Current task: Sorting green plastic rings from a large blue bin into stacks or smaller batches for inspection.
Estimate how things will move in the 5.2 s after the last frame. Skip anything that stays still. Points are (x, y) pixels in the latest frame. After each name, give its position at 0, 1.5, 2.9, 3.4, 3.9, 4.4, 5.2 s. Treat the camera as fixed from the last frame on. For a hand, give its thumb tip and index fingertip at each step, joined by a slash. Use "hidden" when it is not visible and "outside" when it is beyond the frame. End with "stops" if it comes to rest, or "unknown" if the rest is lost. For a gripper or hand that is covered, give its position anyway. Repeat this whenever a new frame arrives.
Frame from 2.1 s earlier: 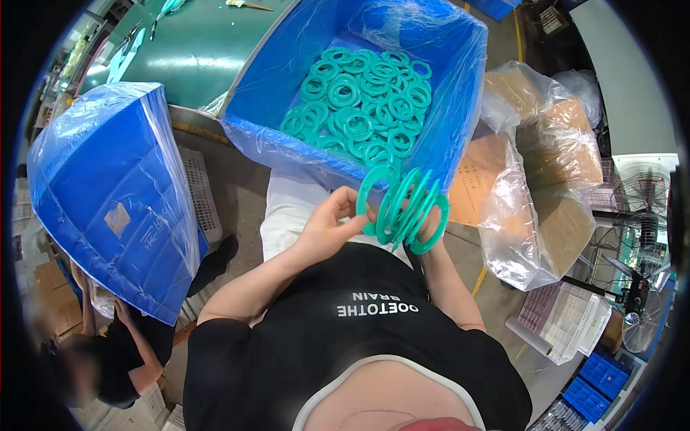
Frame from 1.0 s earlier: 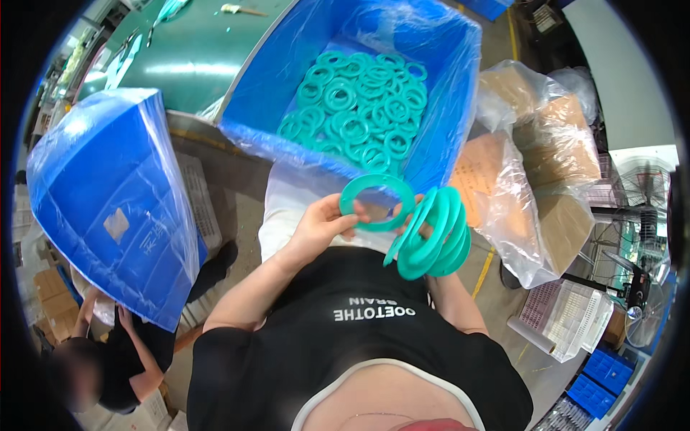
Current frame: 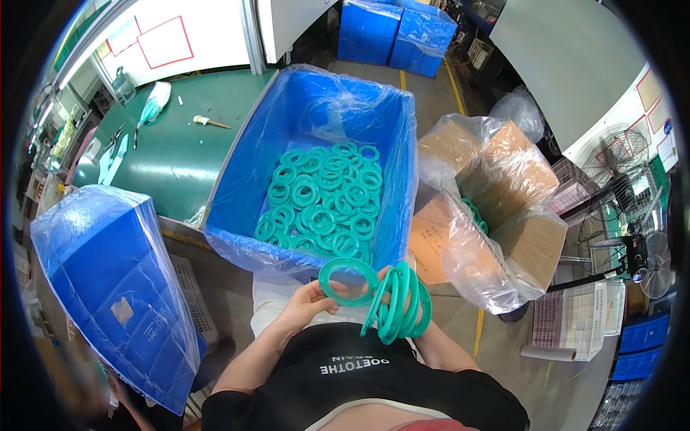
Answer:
bunch of green plastic rings: (400, 303) (392, 289) (380, 307) (441, 259) (398, 278) (410, 293) (468, 269)
green plastic ring: hidden (353, 273) (352, 271) (481, 207) hidden hidden hidden
green plastic ring: hidden hidden hidden hidden (357, 277) (357, 285) (448, 218)
left hand: (336, 301)/(341, 288) (342, 294)/(352, 291) (325, 283)/(335, 280) (338, 283)/(344, 291) (341, 283)/(351, 285) (334, 279)/(343, 288) (311, 261)/(315, 277)
right hand: (379, 285)/(376, 281) (374, 278)/(372, 279) (374, 290)/(380, 281) (444, 245)/(434, 240) (386, 263)/(380, 262) (381, 286)/(379, 284) (440, 252)/(429, 245)

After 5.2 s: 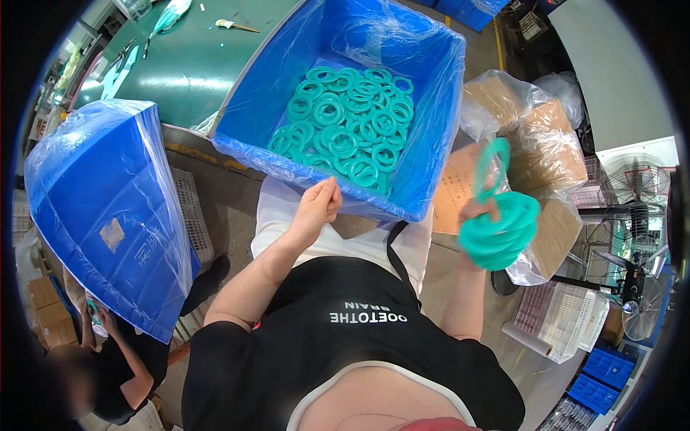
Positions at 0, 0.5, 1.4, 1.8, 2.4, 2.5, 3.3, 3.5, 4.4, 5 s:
bunch of green plastic rings: (499, 230) (420, 229) (408, 259) (441, 246) (471, 232) (523, 220) (429, 237) (428, 242) (421, 249) (409, 257)
green plastic ring: hidden (393, 209) (381, 205) (395, 205) (443, 173) (528, 163) hidden hidden hidden hidden
left hand: (332, 183)/(333, 201) (377, 221)/(385, 218) (364, 211)/(367, 212) (370, 232)/(383, 214) (363, 223)/(380, 218) (365, 225)/(377, 228) (365, 215)/(378, 219) (361, 208)/(374, 216) (355, 207)/(369, 216) (348, 198)/(342, 199)
right hand: (475, 203)/(465, 191) (410, 207)/(401, 195) (395, 224)/(395, 223) (418, 219)/(417, 221) (472, 199)/(464, 199) (522, 189)/(519, 187) (408, 206)/(405, 207) (409, 210)/(401, 210) (395, 220)/(392, 224) (389, 223)/(388, 226)

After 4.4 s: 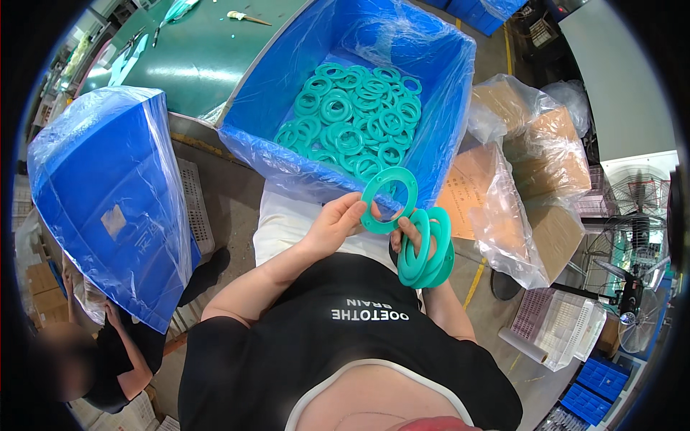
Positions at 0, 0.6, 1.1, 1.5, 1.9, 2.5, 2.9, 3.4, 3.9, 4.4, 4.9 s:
bunch of green plastic rings: (426, 249) (414, 257) (465, 223) (429, 234) (436, 236) (414, 254) (483, 238) (421, 227) (464, 167) (521, 158) (422, 248)
green plastic ring: (388, 199) (385, 199) (522, 190) hidden hidden hidden hidden hidden hidden hidden hidden
green plastic ring: hidden hidden hidden (392, 200) (399, 197) (393, 198) (485, 173) (482, 134) (473, 135) (520, 125) hidden
green plastic ring: hidden hidden hidden hidden hidden hidden hidden hidden (395, 212) (383, 201) (387, 196)
left hand: (363, 203)/(376, 213) (355, 194)/(349, 195) (368, 214)/(376, 215) (376, 210)/(387, 213) (382, 224)/(391, 216) (369, 208)/(376, 212) (363, 206)/(380, 208) (394, 242)/(398, 230) (372, 208)/(378, 215) (358, 197)/(366, 205) (365, 203)/(374, 213)
right hand: (401, 218)/(398, 223) (395, 222)/(394, 224) (457, 197)/(450, 189) (414, 201)/(409, 202) (420, 200)/(416, 205) (404, 215)/(406, 217) (468, 203)/(462, 201) (412, 196)/(410, 198) (481, 145)/(480, 130) (531, 145)/(534, 140) (405, 210)/(398, 213)

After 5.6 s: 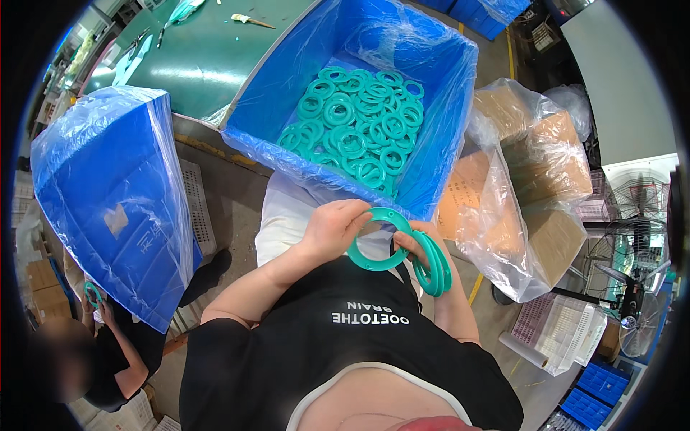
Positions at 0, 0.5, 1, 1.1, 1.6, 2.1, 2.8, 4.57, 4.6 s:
bunch of green plastic rings: (431, 263) (474, 240) (409, 243) (423, 244) (429, 256) (426, 254) (423, 247) (408, 231) (406, 232)
green plastic ring: (379, 239) (515, 179) hidden hidden hidden hidden hidden hidden hidden
left hand: (368, 212)/(368, 210) (361, 206)/(369, 213) (380, 218)/(388, 224) (376, 212)/(387, 218) (377, 217)/(380, 226) (362, 202)/(360, 203) (368, 198)/(374, 208) (398, 235)/(404, 234) (399, 237)/(405, 236)
right hand: (395, 235)/(397, 245) (469, 199)/(459, 196) (402, 211)/(406, 194) (409, 206)/(410, 196) (402, 219)/(400, 225) (398, 218)/(397, 224) (399, 213)/(397, 214) (408, 198)/(409, 195) (403, 199)/(404, 196)

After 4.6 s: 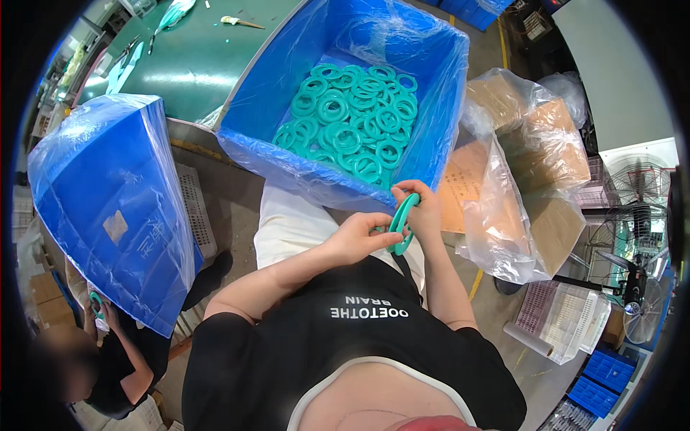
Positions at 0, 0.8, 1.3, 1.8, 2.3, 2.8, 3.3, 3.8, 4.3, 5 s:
bunch of green plastic rings: (403, 224) (438, 231) (424, 238) (418, 246) (408, 254) (404, 253) (438, 238) (443, 228) (423, 228) (417, 227)
green plastic ring: hidden (386, 205) (383, 181) (387, 183) (387, 184) (386, 185) (430, 167) hidden hidden hidden
left hand: (396, 229)/(402, 228) (363, 193)/(373, 210) (379, 213)/(389, 198) (370, 202)/(381, 204) (363, 196)/(370, 194) (355, 196)/(361, 193) (349, 202)/(359, 209) (385, 214)/(395, 225) (392, 232)/(405, 238) (381, 226)/(377, 231)
right hand: (399, 192)/(400, 188) (419, 192)/(399, 196) (399, 199)/(394, 199) (393, 208)/(390, 211) (392, 209)/(392, 210) (387, 211)/(388, 212) (440, 190)/(434, 193) (467, 181)/(426, 184) (434, 184)/(410, 193) (427, 181)/(408, 191)

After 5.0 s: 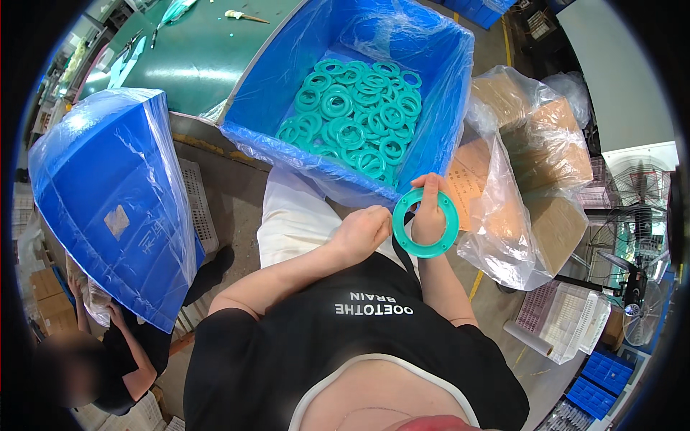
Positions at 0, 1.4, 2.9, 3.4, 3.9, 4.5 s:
stack of green plastic rings: hidden hidden (342, 137) (339, 168) (356, 160) (407, 120)
left hand: (388, 221)/(384, 226) (237, 136)/(231, 112) (244, 79)/(252, 45) (245, 79)/(246, 45) (248, 77)/(252, 44) (267, 85)/(269, 63)
right hand: (435, 176)/(416, 186) (435, 116)/(432, 107) (336, 153)/(343, 142) (341, 188)/(343, 175) (345, 179)/(351, 168) (424, 117)/(424, 122)

